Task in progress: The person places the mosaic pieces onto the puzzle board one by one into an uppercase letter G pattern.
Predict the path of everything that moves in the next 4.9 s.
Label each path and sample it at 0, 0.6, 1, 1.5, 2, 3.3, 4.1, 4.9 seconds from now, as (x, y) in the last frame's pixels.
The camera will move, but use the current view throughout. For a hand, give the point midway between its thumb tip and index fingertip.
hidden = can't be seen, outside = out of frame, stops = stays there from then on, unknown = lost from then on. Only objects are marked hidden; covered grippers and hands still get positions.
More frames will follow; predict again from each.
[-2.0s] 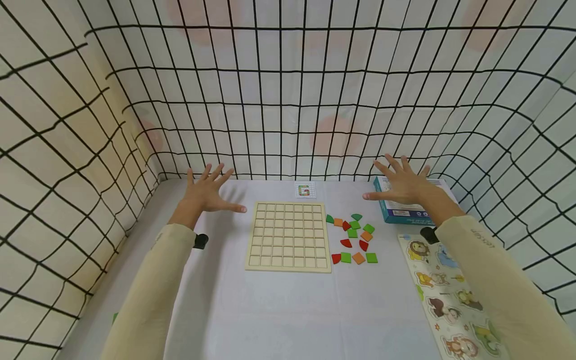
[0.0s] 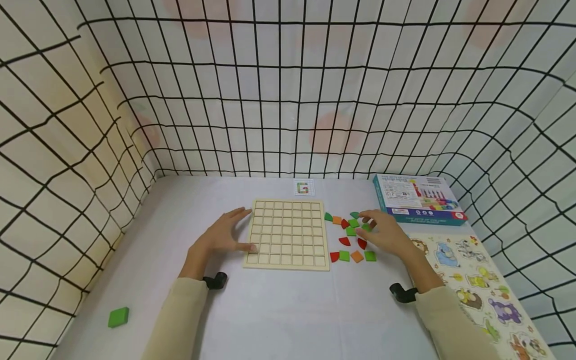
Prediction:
dark green quarter-circle tile: (355, 214) (354, 216) (354, 216) (351, 212) (323, 207) (267, 212) stops
right hand: (359, 223) (358, 214) (358, 214) (354, 211) (328, 208) (272, 211) (275, 212) (329, 213)

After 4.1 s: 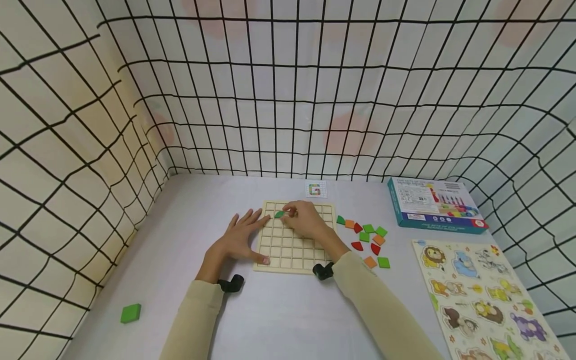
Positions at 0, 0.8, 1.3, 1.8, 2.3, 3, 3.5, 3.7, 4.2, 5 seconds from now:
light green square tile: (381, 231) hidden hidden (384, 230) (385, 231) (376, 223) (349, 213) (337, 213) (310, 214) (291, 214)
right hand: (286, 213) (342, 216) (377, 224) (385, 228) (390, 232) (380, 223) (353, 215) (342, 214) (316, 214) (296, 213)

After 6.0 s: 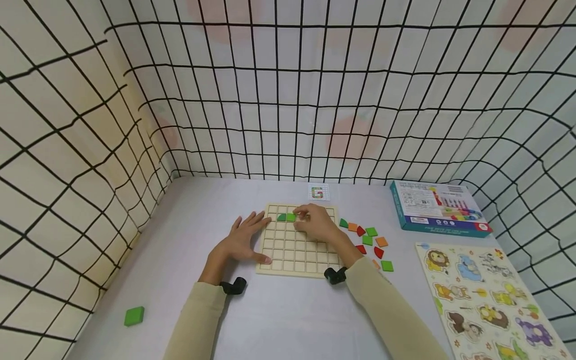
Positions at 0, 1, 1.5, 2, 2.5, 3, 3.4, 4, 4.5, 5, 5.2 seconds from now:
orange square tile: (352, 227) (353, 227) (353, 227) (353, 226) (350, 222) (331, 219) (314, 219) (301, 218) stops
right hand: (298, 218) (349, 222) (357, 226) (358, 226) (354, 222) (335, 220) (318, 218) (304, 218) (305, 218) (309, 217) (319, 217)

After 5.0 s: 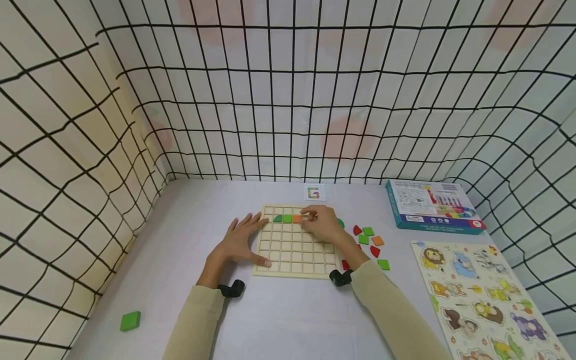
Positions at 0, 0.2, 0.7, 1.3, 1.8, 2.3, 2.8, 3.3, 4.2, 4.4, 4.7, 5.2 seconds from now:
dark green quarter-circle tile: (341, 223) (341, 223) (341, 223) (341, 223) (339, 222) (340, 221) (334, 217) (320, 214) (308, 218) stops
right hand: (305, 217) (315, 217) (352, 222) (352, 224) (346, 224) (343, 223) (337, 219) (322, 216) (310, 219) (310, 220) (310, 220) (330, 219)

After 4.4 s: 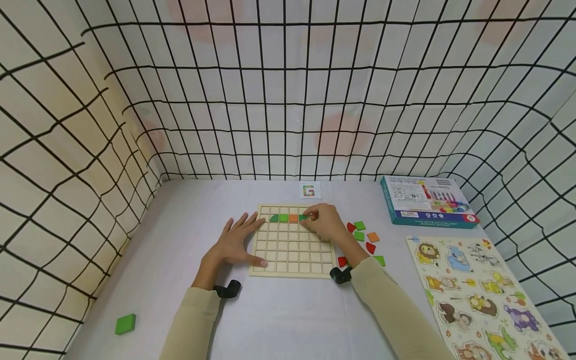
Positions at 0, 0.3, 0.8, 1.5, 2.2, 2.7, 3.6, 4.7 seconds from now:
light green square tile: (359, 225) (359, 225) (359, 225) (359, 225) (360, 225) (357, 221) (316, 222) (275, 225)
right hand: (305, 218) (306, 218) (326, 217) (363, 224) (365, 225) (361, 223) (321, 222) (281, 225)

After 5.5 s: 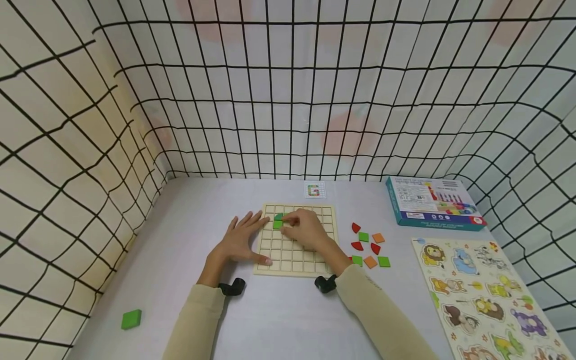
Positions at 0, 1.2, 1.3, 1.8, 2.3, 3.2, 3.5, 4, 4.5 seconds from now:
orange square tile: (378, 238) hidden hidden hidden (378, 238) (374, 232) (361, 224) (328, 225) (297, 229)
right hand: (286, 224) (332, 223) (341, 224) (368, 232) (381, 238) (379, 232) (367, 226) (333, 225) (303, 230)

